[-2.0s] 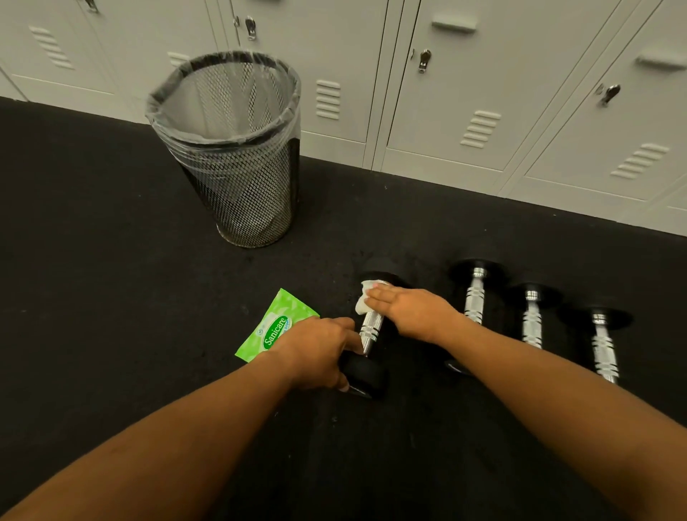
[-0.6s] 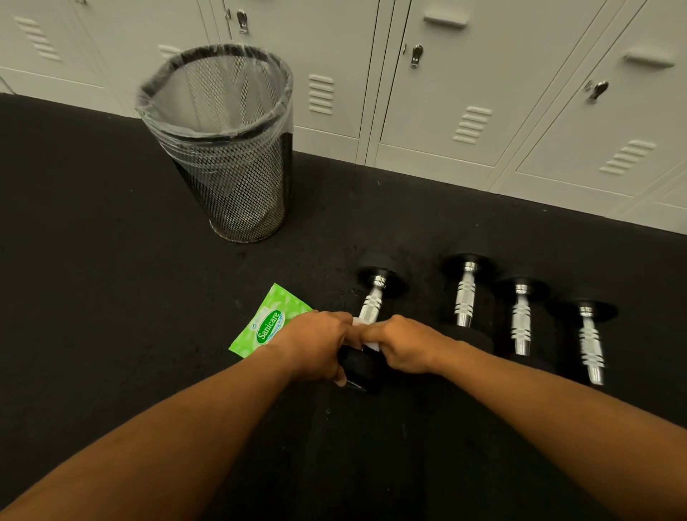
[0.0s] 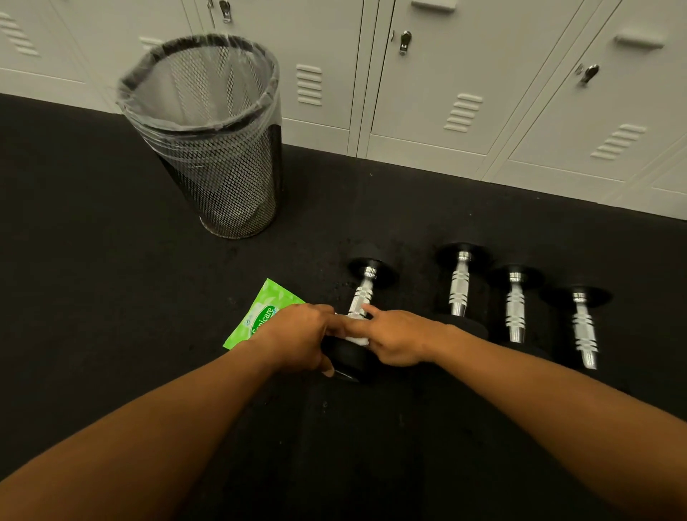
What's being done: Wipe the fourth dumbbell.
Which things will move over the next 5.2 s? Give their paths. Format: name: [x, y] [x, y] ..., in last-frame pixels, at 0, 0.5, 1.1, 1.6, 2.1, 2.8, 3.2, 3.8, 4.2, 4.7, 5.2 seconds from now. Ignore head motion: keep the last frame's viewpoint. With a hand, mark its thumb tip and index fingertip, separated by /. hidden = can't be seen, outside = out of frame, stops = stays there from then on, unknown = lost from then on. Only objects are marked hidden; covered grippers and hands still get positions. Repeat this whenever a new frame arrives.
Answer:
white wet wipe: [357, 331] [358, 331] [381, 319] [348, 326] [343, 325] [361, 304] [359, 290] [365, 276] [349, 269] [335, 295] [339, 312]
black dumbbell with chrome handle: [360, 308] [359, 308] [342, 304] stops
left hand: [332, 370]/[346, 335] [332, 371]/[348, 337] [302, 358]/[311, 332] [305, 357]/[318, 331] stops
right hand: [371, 344]/[329, 321] [378, 343]/[330, 319] [402, 319]/[387, 310] [365, 335]/[346, 321] [366, 340]/[343, 323] [378, 309]/[366, 296] [371, 292]/[359, 282] [361, 291]/[353, 274] [341, 298]/[340, 290] [346, 324]/[329, 320] [359, 333]/[324, 319]

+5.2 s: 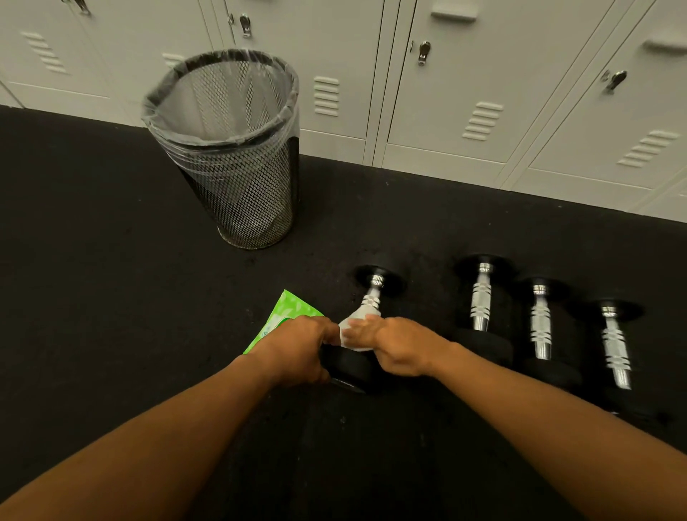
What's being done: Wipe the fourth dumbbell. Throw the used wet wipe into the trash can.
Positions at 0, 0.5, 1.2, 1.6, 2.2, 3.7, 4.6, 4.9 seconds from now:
white wet wipe: [357, 325] [367, 306] [379, 349] [380, 349] [406, 310] [607, 316] [606, 356] [605, 354]
black dumbbell with chrome handle: [366, 319] [365, 320] [368, 321] [377, 320] [403, 287] [429, 289] stops
black dumbbell with chrome handle: [615, 349] [615, 349] [615, 349] [615, 349] [615, 349] [615, 349] [645, 343] [669, 341]
left hand: [328, 372]/[339, 346] [331, 373]/[341, 342] [335, 379]/[352, 346] [351, 380]/[365, 350] [385, 338]/[397, 310] [426, 342]/[430, 313] [425, 343]/[429, 314] [432, 344]/[428, 318]
right hand: [379, 347]/[343, 332] [394, 312]/[372, 294] [354, 318]/[366, 323] [362, 316]/[372, 323] [390, 284]/[399, 294] [606, 289]/[606, 297] [594, 334]/[608, 342] [590, 332]/[610, 339]

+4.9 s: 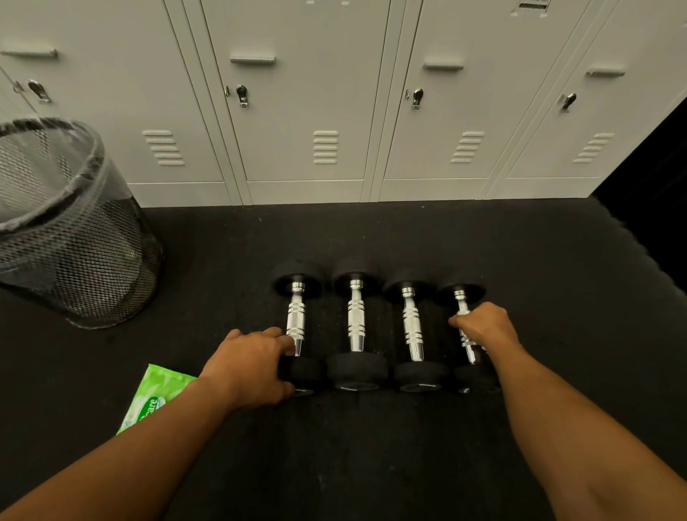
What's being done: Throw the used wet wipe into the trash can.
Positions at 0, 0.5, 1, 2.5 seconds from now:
white wet wipe: [468, 337] [454, 291] [322, 208] outside
black dumbbell with chrome handle: [467, 329] [465, 390] [465, 390] hidden
left hand: [298, 383]/[297, 355] [303, 330]/[296, 318] [302, 226]/[292, 190] outside
right hand: [453, 321]/[469, 322] [433, 258]/[438, 271] [313, 202]/[302, 190] outside

